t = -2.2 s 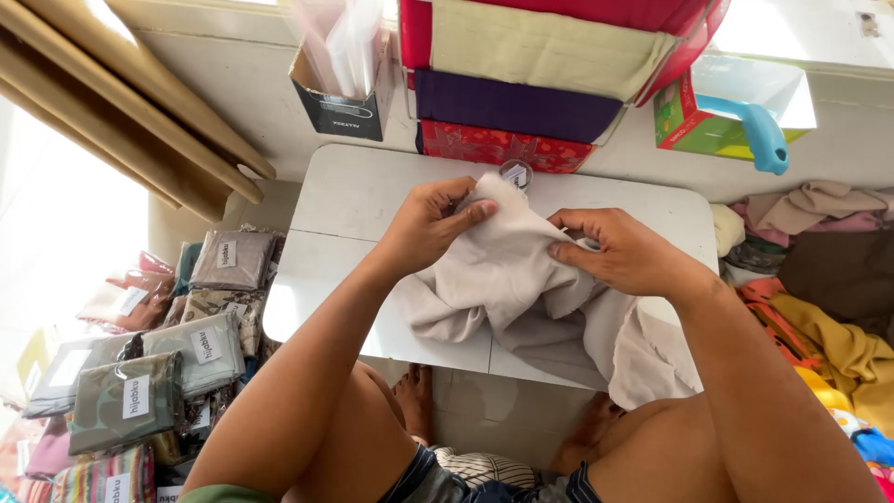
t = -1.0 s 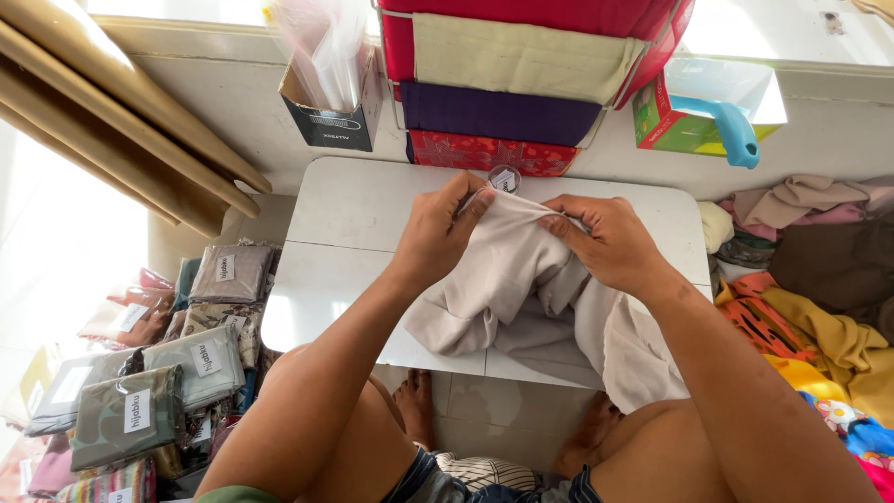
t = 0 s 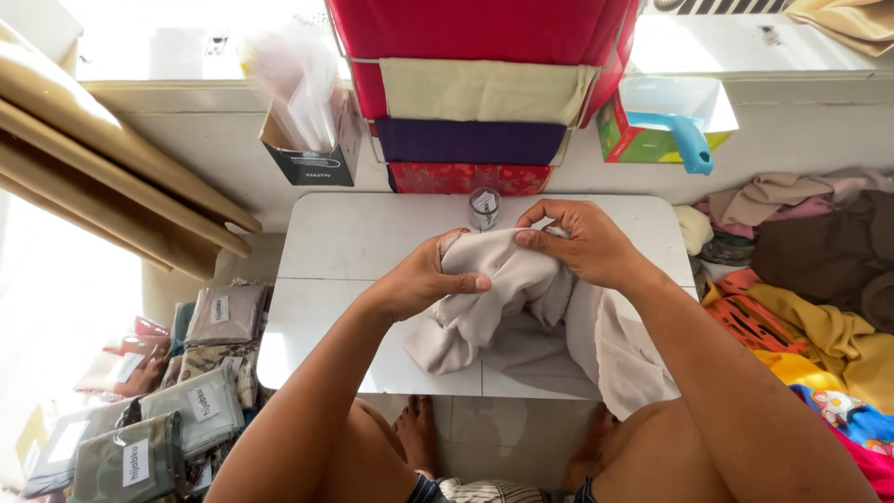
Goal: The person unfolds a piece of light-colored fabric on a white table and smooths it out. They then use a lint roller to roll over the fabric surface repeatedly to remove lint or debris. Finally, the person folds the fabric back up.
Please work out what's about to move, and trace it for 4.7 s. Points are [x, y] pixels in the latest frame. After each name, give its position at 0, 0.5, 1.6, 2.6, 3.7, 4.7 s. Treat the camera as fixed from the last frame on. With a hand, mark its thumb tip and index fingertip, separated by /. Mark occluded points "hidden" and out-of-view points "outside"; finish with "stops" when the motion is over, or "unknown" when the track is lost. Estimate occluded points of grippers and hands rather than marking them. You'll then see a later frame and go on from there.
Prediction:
light beige fabric: [524, 296] [509, 297] [494, 301] [496, 313] [532, 309] [543, 309]
left hand: [491, 287]/[482, 264] [467, 256]/[468, 234] [428, 208]/[443, 224] [462, 263]/[467, 262] [482, 290]/[490, 285] [489, 296]/[503, 293]
right hand: [520, 232]/[519, 234] [515, 249]/[515, 229] [472, 257]/[467, 255] [464, 255]/[462, 251] [541, 266]/[526, 221] [532, 256]/[533, 208]

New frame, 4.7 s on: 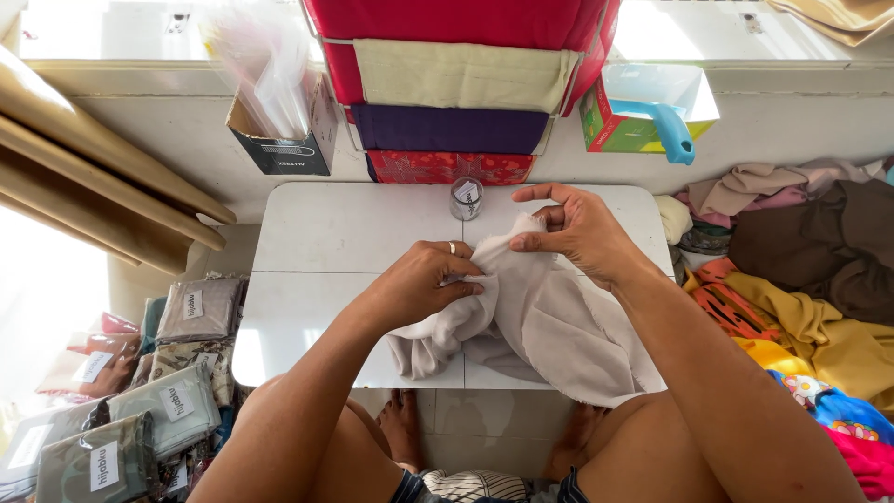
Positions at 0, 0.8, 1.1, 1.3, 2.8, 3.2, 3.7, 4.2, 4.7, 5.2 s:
light beige fabric: [528, 300] [498, 291] [484, 266] [505, 272] [480, 286] [440, 286] [279, 372] [333, 322] [444, 306] [477, 327]
left hand: [474, 289]/[488, 286] [369, 192]/[368, 179] [154, 217]/[154, 207] [240, 238]/[245, 230] [417, 285]/[425, 295] [381, 388]/[400, 367] [3, 403]/[4, 391] outside [219, 198]/[227, 199] [358, 255]/[357, 255]
right hand: [517, 247]/[518, 199] [599, 186]/[609, 148] unknown

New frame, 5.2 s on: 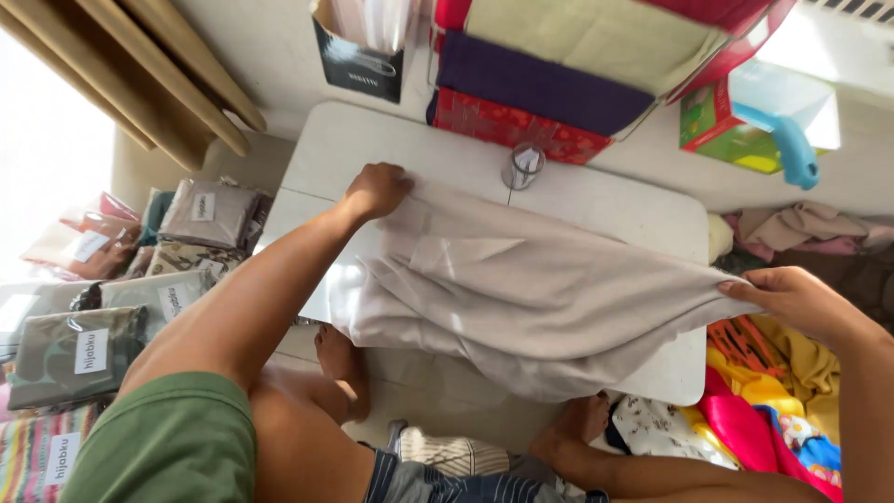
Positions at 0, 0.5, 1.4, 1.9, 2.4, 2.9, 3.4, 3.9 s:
light beige fabric: [510, 286] [492, 296] [499, 276] [491, 270] [491, 266] [509, 261] [511, 274] [510, 272]
left hand: [404, 183]/[400, 183] [446, 176]/[442, 181] [447, 159]/[447, 170] [454, 152]/[454, 169] [455, 151]/[436, 170] [425, 229]/[436, 228] [422, 281]/[427, 284] [401, 245]/[412, 249]
right hand: [732, 291]/[736, 304] [520, 243]/[518, 223] [458, 196]/[460, 187] [453, 164]/[461, 148] [464, 186]/[470, 152] [539, 299]/[525, 272] [522, 263]/[519, 229] [538, 273]/[540, 264]

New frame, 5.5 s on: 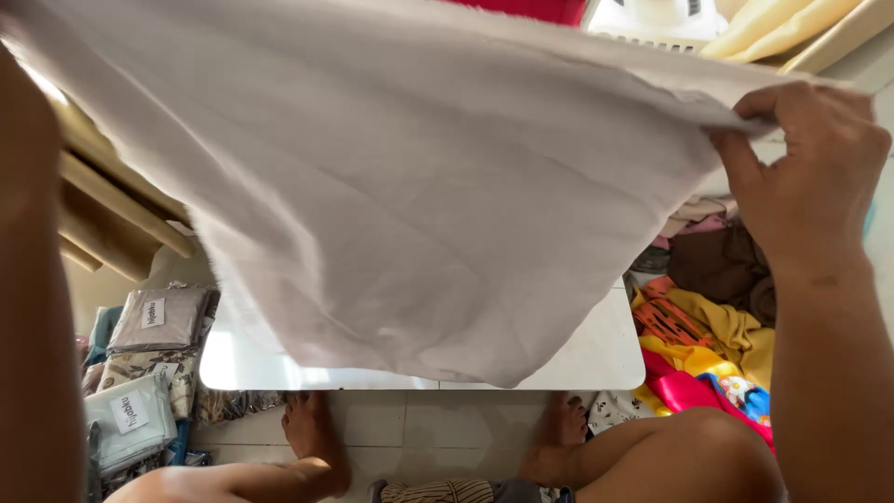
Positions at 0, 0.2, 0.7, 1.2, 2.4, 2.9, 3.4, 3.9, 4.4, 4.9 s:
light beige fabric: [419, 189] [407, 246] [398, 319] [397, 319] [372, 317] [353, 307] [368, 301] [351, 317] [335, 319] [338, 310]
left hand: [36, 55]/[33, 48] [115, 92]/[117, 106] [227, 283]/[233, 280] [273, 337]/[283, 333] [233, 316]/[248, 309] [74, 219]/[97, 220] [46, 210]/[66, 200] [86, 193]/[94, 195] [114, 202]/[114, 203] [72, 213]/[83, 212]
right hand: [718, 137]/[737, 111] [643, 237]/[650, 215] [559, 325]/[553, 314] [507, 350]/[507, 314] [460, 379]/[448, 351] [509, 327]/[506, 305] [550, 343]/[569, 341] [565, 437]/[580, 411] [535, 447]/[528, 417] [530, 346]/[538, 330]

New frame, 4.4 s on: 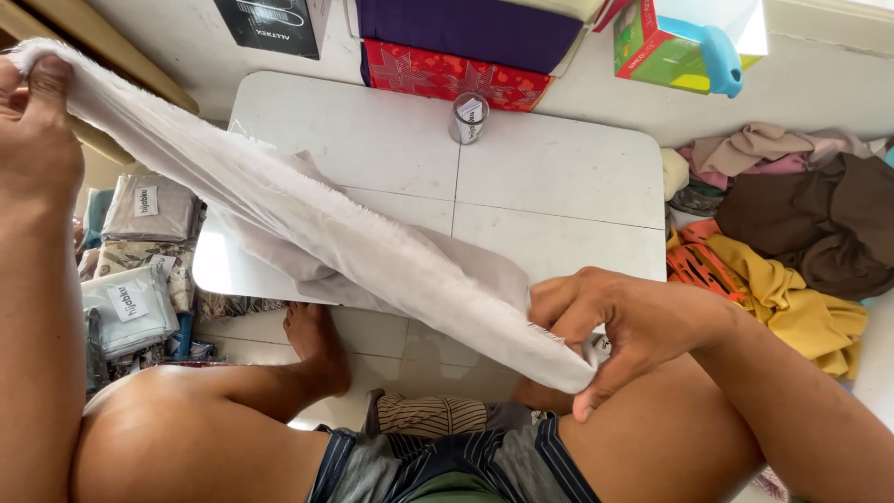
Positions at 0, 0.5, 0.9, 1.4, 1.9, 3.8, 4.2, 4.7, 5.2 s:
light beige fabric: [342, 238] [347, 224] [338, 238] [371, 212] [384, 206] [442, 216] [432, 253] [434, 241] [440, 217]
left hand: [50, 58]/[54, 59] [1, 70]/[22, 69] [60, 70]/[63, 75] [47, 60]/[52, 58] [22, 51]/[25, 51] [73, 272]/[106, 284] [212, 267]/[208, 283] [231, 232]/[234, 253] [213, 133]/[227, 135]
right hand: [584, 424]/[577, 384] [583, 292]/[599, 274] [563, 343]/[624, 299] [596, 285]/[621, 246] [623, 255]/[677, 229] [792, 374]/[766, 359] [640, 320]/[632, 319] [654, 293]/[646, 297] [666, 229]/[660, 216]

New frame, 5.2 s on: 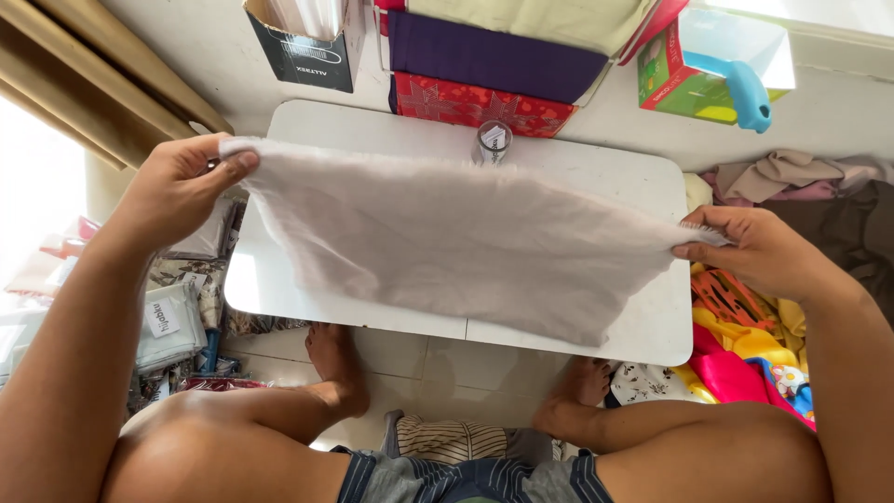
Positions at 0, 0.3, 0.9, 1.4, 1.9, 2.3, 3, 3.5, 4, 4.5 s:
light beige fabric: [461, 245] [458, 258] [453, 291] [458, 272] [446, 272] [442, 259] [437, 273] [432, 269] [441, 271] [442, 273]
left hand: [252, 165]/[264, 166] [243, 280]/[246, 301] [271, 370]/[291, 351] [359, 254]/[373, 223] [318, 222]/[319, 210] [318, 213]/[304, 193] [309, 214]/[308, 216] [289, 173]/[291, 196] [347, 208]/[320, 227] [314, 162]/[312, 168]
right hand: [686, 259]/[680, 245] [713, 338]/[701, 336] [619, 400]/[602, 382] [566, 244]/[550, 214] [598, 237]/[592, 230] [499, 253]/[492, 211] [528, 249]/[519, 236] [553, 246]/[556, 244] [530, 236]/[528, 209] [529, 249]/[523, 228]

